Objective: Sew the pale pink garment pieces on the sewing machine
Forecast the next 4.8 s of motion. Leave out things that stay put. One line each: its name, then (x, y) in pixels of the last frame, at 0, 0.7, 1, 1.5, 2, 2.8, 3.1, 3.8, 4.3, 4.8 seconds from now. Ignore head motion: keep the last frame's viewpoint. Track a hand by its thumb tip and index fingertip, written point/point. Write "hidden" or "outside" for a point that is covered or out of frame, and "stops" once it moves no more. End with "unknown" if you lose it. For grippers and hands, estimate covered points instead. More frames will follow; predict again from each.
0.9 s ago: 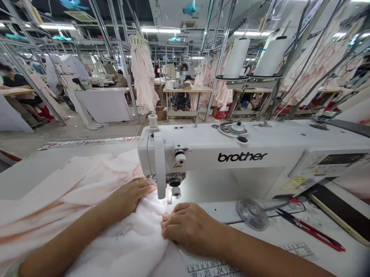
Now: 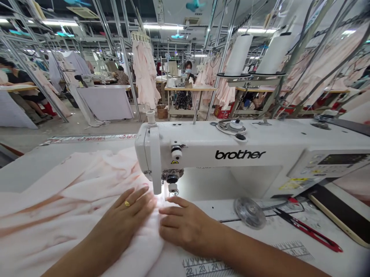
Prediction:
pale pink garment fabric: (90, 200) (91, 191) (88, 200) (84, 202) (86, 205) (93, 203) (92, 202) (81, 201) (88, 198) (78, 200)
left hand: (133, 212)/(155, 202) (142, 186)/(153, 190) (149, 205)/(155, 208) (144, 198)/(136, 211) (156, 200)/(147, 209) (150, 215)/(159, 215) (147, 219)/(161, 214) (148, 203)/(161, 199) (150, 214)/(160, 208) (149, 212)/(156, 215)
right hand: (162, 228)/(169, 234) (162, 206)/(165, 213) (163, 204)/(160, 205) (161, 202)/(162, 207) (168, 212)/(166, 214) (169, 214)/(170, 217) (170, 213)/(171, 215) (165, 210)/(164, 199) (166, 229)/(164, 222) (164, 237)/(165, 229)

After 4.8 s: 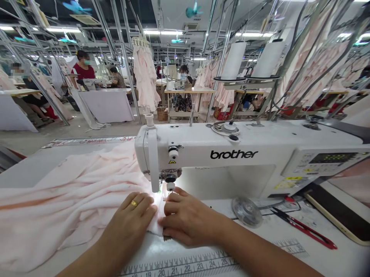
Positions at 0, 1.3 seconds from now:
right hand: (164, 234)/(165, 228) (163, 226)/(163, 221)

